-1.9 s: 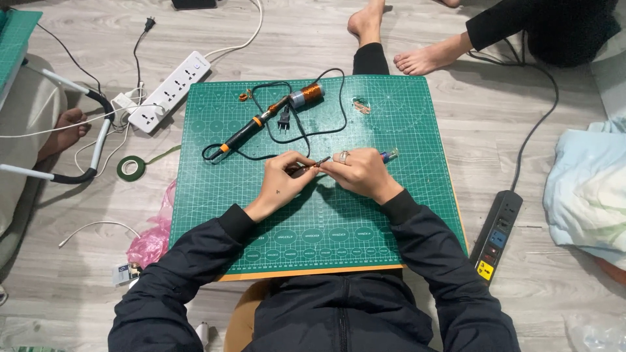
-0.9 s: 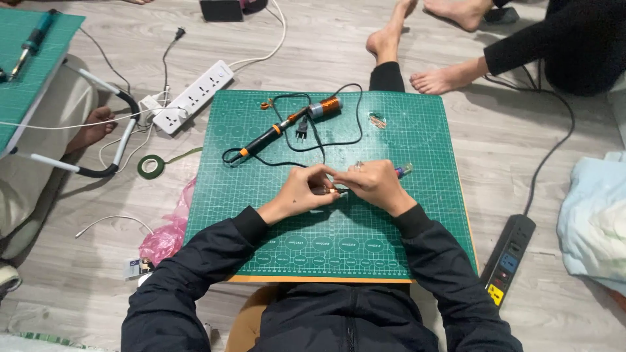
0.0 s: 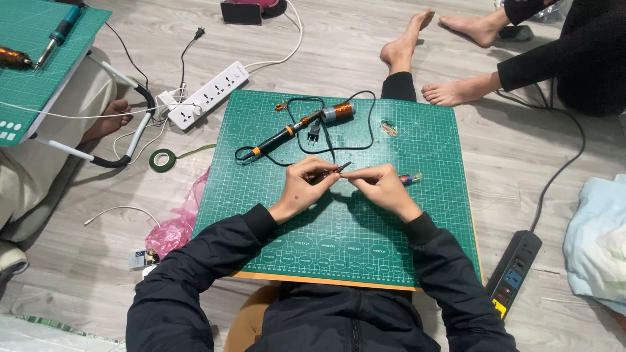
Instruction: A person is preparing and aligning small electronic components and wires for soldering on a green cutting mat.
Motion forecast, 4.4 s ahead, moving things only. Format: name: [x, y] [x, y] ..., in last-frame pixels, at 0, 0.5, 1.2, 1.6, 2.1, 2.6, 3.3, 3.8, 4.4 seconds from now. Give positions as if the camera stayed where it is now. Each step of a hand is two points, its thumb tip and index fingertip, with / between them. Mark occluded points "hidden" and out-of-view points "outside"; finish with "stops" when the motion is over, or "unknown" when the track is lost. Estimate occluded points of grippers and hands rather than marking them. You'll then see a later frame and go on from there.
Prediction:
thin dark rod with copper wire winding: [336, 170] [342, 191] [339, 181] [339, 176] [338, 176] [340, 175] [345, 190] [340, 185] [343, 182]
left hand: [336, 174]/[337, 165] [345, 194]/[347, 188] [340, 184]/[339, 179] [337, 179]/[341, 176] [338, 180]/[341, 174] [339, 180]/[341, 172] [345, 196]/[348, 190] [340, 188]/[344, 184] [343, 186]/[345, 179]
right hand: [354, 179]/[342, 175] [352, 186]/[345, 182] [347, 179]/[348, 180] [351, 176]/[347, 177] [351, 178]/[344, 179] [355, 182]/[345, 180] [352, 181]/[358, 181] [353, 180]/[355, 183] [354, 187]/[347, 184]

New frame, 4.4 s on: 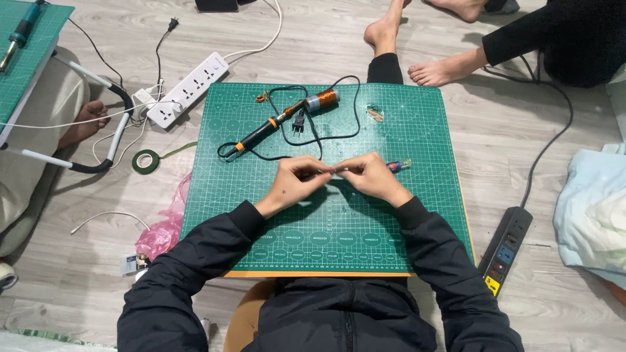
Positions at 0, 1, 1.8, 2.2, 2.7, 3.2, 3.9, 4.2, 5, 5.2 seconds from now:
thin dark rod with copper wire winding: [330, 171] [320, 159] [336, 190] [329, 178] [326, 166] [338, 193] [312, 156] [332, 176] [337, 192] [336, 192]
left hand: [329, 175]/[330, 168] [319, 165]/[321, 158] [335, 195]/[336, 173] [329, 181]/[331, 176] [324, 169]/[325, 163] [337, 196]/[333, 172] [312, 157]/[312, 152] [329, 181]/[329, 176] [338, 197]/[337, 190] [339, 198]/[337, 192]
right hand: [341, 176]/[333, 172] [338, 167]/[339, 170] [338, 169]/[341, 169] [340, 167]/[339, 168] [341, 171]/[331, 169] [341, 167]/[346, 166] [345, 166]/[332, 168] [349, 169]/[337, 170] stops

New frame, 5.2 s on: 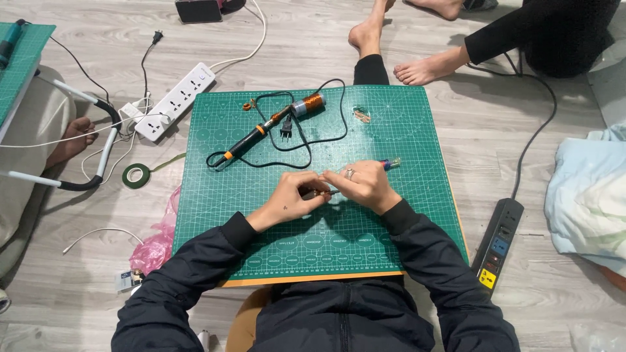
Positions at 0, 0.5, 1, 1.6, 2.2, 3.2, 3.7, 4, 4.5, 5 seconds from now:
thin dark rod with copper wire winding: [325, 194] [302, 158] [324, 187] [327, 191] [301, 158] [326, 191] [295, 155] [301, 163] [326, 196] [304, 160]
left hand: [328, 199]/[326, 193] [303, 161]/[302, 156] [322, 191]/[323, 184] [325, 194]/[325, 188] [301, 160]/[301, 155] [325, 194]/[325, 188] [294, 157]/[295, 152] [303, 162]/[302, 159] [325, 199]/[322, 176] [301, 164]/[303, 159]
right hand: [331, 172]/[325, 171] [331, 168]/[320, 168] [331, 172]/[323, 173] [328, 169]/[345, 170] [328, 172]/[318, 171] [333, 157]/[328, 157] [331, 166]/[324, 167] [333, 172]/[322, 173] [330, 163]/[326, 163] [323, 174]/[319, 175]

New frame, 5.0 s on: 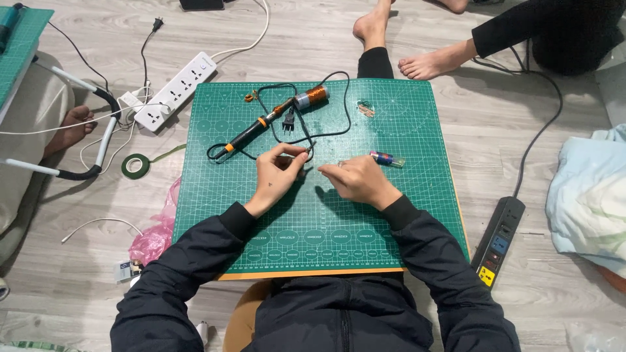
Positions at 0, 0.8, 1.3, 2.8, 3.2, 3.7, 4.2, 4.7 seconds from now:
thin dark rod with copper wire winding: [306, 153] [324, 179] [319, 168] [331, 188] [315, 159] [326, 173] [330, 187] [319, 165]
left hand: [304, 157]/[305, 151] [322, 184]/[325, 179] [316, 171]/[319, 165] [326, 192]/[326, 164] [315, 163]/[315, 159] [323, 179]/[325, 172] [327, 190]/[327, 173] [318, 168]/[318, 162]
right hand: [326, 167]/[322, 168] [332, 163]/[330, 166] [329, 174]/[324, 172] [332, 164]/[331, 166] [329, 166]/[326, 165] [334, 166]/[328, 165] [329, 165]/[337, 166] [330, 164]/[341, 167]

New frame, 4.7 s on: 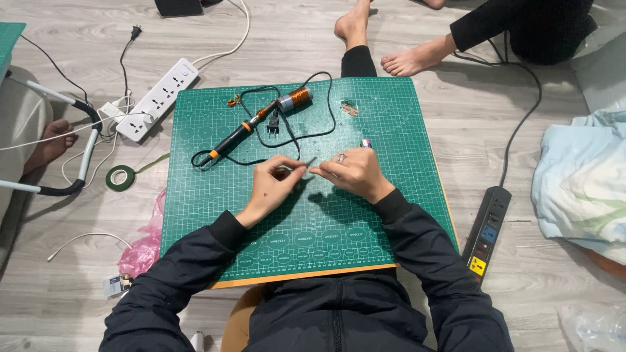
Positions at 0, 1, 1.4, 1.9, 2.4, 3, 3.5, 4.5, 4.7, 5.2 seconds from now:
thin dark rod with copper wire winding: [305, 166] [318, 189] [297, 158] [316, 183] [320, 191] [314, 174] [295, 159] [323, 188] [311, 169] [300, 161]
left hand: [304, 170]/[304, 164] [315, 193]/[316, 176] [294, 161]/[296, 156] [312, 185]/[315, 179] [318, 195]/[309, 174] [315, 181]/[318, 176] [293, 158]/[294, 155] [321, 191]/[323, 186] [308, 174]/[312, 169] [296, 163]/[300, 159]
right hand: [315, 165]/[326, 167] [315, 169]/[325, 168] [319, 163]/[318, 164] [320, 158]/[321, 159] [319, 159]/[317, 159] [323, 160]/[317, 158] [325, 169]/[316, 171] [317, 166]/[320, 165] [318, 164]/[321, 163] [322, 170]/[314, 166]

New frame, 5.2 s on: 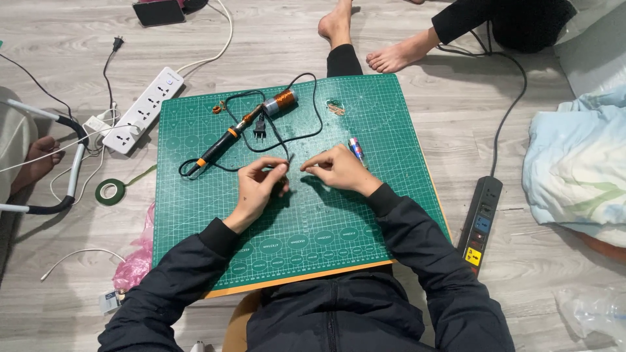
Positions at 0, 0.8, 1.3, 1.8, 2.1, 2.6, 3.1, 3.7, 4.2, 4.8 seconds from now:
thin dark rod with copper wire winding: [287, 164] [304, 179] [304, 183] [281, 159] [274, 156] [306, 191] [303, 185] [272, 155] [302, 189] [305, 191]
left hand: [283, 166]/[287, 162] [301, 187]/[294, 157] [306, 189]/[307, 181] [280, 163]/[279, 155] [275, 160]/[275, 149] [304, 198]/[304, 173] [300, 191]/[302, 184] [271, 159]/[272, 152] [302, 196]/[303, 180] [304, 195]/[304, 187]
right hand: [310, 172]/[301, 168] [306, 158]/[312, 158] [300, 159]/[313, 162] [297, 169]/[307, 176] [304, 169]/[302, 171] [306, 171]/[309, 171] [300, 167]/[316, 168] [302, 166]/[302, 171] [304, 167]/[310, 171] [301, 170]/[316, 171]

